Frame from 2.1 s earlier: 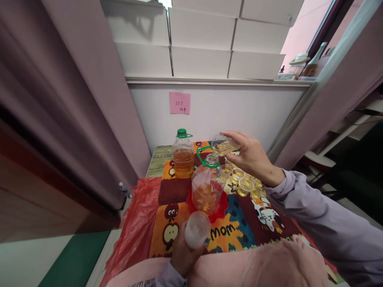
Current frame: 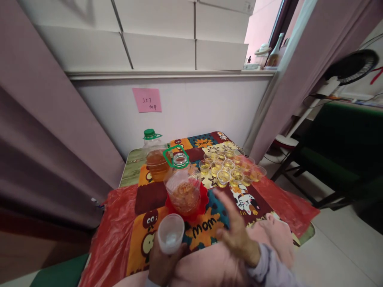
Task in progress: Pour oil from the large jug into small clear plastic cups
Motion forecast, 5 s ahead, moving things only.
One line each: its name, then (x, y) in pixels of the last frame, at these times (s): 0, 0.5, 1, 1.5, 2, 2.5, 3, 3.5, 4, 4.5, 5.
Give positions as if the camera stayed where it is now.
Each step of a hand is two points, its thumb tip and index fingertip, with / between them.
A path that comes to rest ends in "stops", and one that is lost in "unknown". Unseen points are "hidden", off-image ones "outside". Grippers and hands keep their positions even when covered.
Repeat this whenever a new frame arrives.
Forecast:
small clear plastic cup: (258, 174) (259, 174) (262, 161) (190, 146) (188, 147) (185, 146) (182, 147) (175, 149) (177, 219) hidden hidden
right hand: (216, 227)/(221, 192) (255, 176)/(259, 170) (256, 165)/(262, 158) (191, 157)/(191, 140) (194, 154)/(186, 137) (198, 150)/(182, 135) (195, 148)/(177, 137) (189, 150)/(168, 147) (184, 228)/(184, 196) (191, 257)/(190, 208) (244, 181)/(254, 171)

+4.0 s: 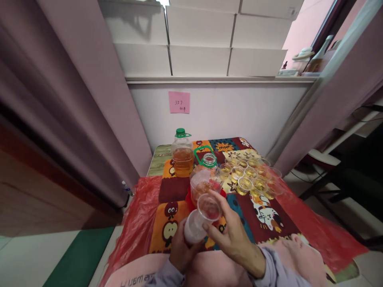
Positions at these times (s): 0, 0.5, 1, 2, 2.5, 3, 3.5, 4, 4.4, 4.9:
stack of clear plastic cups: (194, 227) (196, 225) (186, 219) (190, 220) (191, 219) (191, 219) (192, 219) (191, 220) (195, 225) (196, 226)
small clear plastic cup: (274, 189) (274, 189) (275, 191) (230, 150) (223, 147) (220, 145) (217, 147) (213, 146) (212, 194) hidden
left hand: (200, 237)/(192, 219) (200, 236)/(190, 219) (196, 228)/(183, 221) (196, 232)/(184, 218) (196, 232)/(185, 220) (196, 232)/(186, 220) (196, 232)/(186, 220) (197, 233)/(186, 220) (199, 236)/(189, 220) (199, 235)/(188, 220)
right hand: (207, 221)/(210, 191) (214, 247)/(215, 204) (267, 191)/(280, 182) (225, 158)/(228, 138) (222, 153)/(215, 134) (224, 152)/(210, 134) (224, 153)/(206, 137) (217, 151)/(197, 147) (208, 204)/(215, 173) (212, 251)/(209, 206)

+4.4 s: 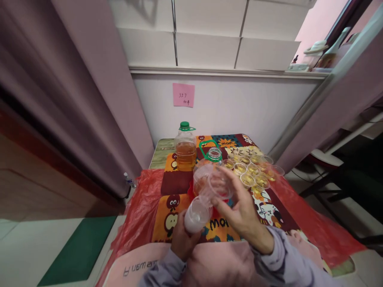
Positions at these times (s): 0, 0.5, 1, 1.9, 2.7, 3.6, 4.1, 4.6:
stack of clear plastic cups: (196, 217) (198, 219) (192, 212) (194, 214) (194, 213) (195, 214) (195, 216) (177, 198)
small clear plastic cup: (261, 181) (261, 181) (261, 184) (243, 140) (225, 140) (220, 142) (212, 198) hidden
left hand: (200, 228)/(191, 212) (201, 227)/(190, 213) (197, 222)/(186, 211) (198, 224)/(187, 210) (198, 225)/(188, 213) (198, 226)/(188, 212) (200, 227)/(191, 210) (188, 208)/(176, 199)
right hand: (212, 197)/(221, 167) (216, 242)/(213, 199) (256, 186)/(264, 179) (238, 149)/(242, 130) (232, 145)/(220, 127) (226, 143)/(210, 137) (206, 209)/(212, 181) (219, 244)/(222, 197)

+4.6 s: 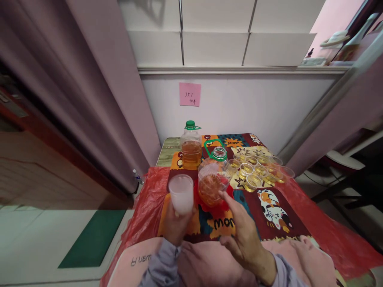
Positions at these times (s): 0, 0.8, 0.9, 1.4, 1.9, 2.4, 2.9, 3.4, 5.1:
stack of clear plastic cups: (181, 195) (173, 164) stops
small clear plastic cup: (253, 183) (254, 182) (254, 181) (260, 173) (237, 140) (232, 139) (229, 139) (228, 139) (183, 215)
small clear plastic cup: (285, 175) (285, 175) (285, 175) (285, 175) hidden hidden hidden hidden (295, 178)
left hand: (192, 206)/(181, 196) (182, 179)/(167, 173) (182, 187)/(168, 181) (189, 203)/(180, 194) (189, 205)/(184, 198) (189, 205)/(186, 198) (189, 206)/(185, 199) (189, 206)/(186, 199) (192, 215)/(183, 206)
right hand: (221, 242)/(225, 195) (253, 189)/(262, 182) (247, 186)/(256, 180) (251, 176)/(256, 169) (235, 149)/(233, 133) (236, 147)/(229, 130) (237, 146)/(226, 128) (236, 145)/(224, 128) (282, 177)/(294, 171)

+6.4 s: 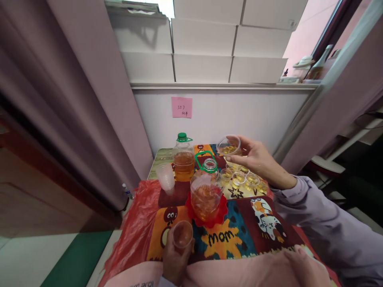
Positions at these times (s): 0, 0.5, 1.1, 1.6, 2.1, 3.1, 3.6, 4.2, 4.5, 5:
small clear plastic cup: (229, 148) (222, 152) (219, 150) (216, 153) (250, 175) (187, 235) (186, 233) (188, 235) stops
small clear plastic cup: hidden hidden hidden hidden hidden (269, 181) (268, 181) (246, 156) (226, 153) (223, 153)
left hand: (190, 237)/(179, 225) (191, 238)/(181, 225) (190, 238)/(181, 225) (191, 238)/(182, 225) (195, 241)/(186, 227) (194, 238)/(182, 225) (194, 239)/(183, 225) (195, 240)/(186, 226) (194, 240)/(187, 228) (193, 241)/(188, 231)
right hand: (225, 157)/(224, 140) (224, 158)/(216, 142) (225, 156)/(211, 141) (224, 155)/(206, 145) (230, 185)/(249, 155) (264, 185)/(278, 177) (261, 181)/(268, 178) (240, 164)/(243, 150) (221, 162)/(222, 145) (226, 159)/(215, 142)

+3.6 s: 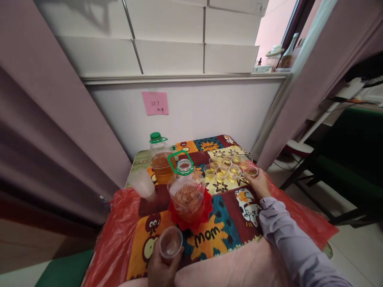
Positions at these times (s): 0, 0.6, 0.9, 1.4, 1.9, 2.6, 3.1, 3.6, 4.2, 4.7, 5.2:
small clear plastic cup: (171, 242) (172, 244) (172, 245) (173, 245) (174, 244) (173, 245) (180, 252) hidden hidden hidden hidden
small clear plastic cup: (250, 172) (221, 154) (199, 153) (195, 154) (192, 154) (183, 160) (188, 239) (183, 253) (171, 244) (173, 244) (175, 245)
small clear plastic cup: (235, 173) (235, 173) (235, 173) (235, 173) (235, 173) (235, 173) (235, 173) (235, 173) (236, 173) (236, 173) (211, 153)
left hand: (179, 247)/(167, 234) (180, 248)/(170, 235) (178, 249)/(171, 237) (177, 250)/(171, 240) (177, 250)/(172, 237) (178, 251)/(171, 236) (187, 258)/(180, 238) (188, 265)/(181, 239) (179, 247)/(167, 234) (180, 248)/(170, 236) (180, 250)/(172, 236)
right hand: (243, 173)/(250, 169) (216, 163)/(219, 147) (195, 164)/(196, 144) (201, 159)/(187, 143) (200, 158)/(183, 143) (194, 158)/(170, 153) (188, 249)/(190, 214) (180, 275)/(183, 232) (231, 177)/(242, 168) (233, 176)/(239, 173) (205, 163)/(208, 144)

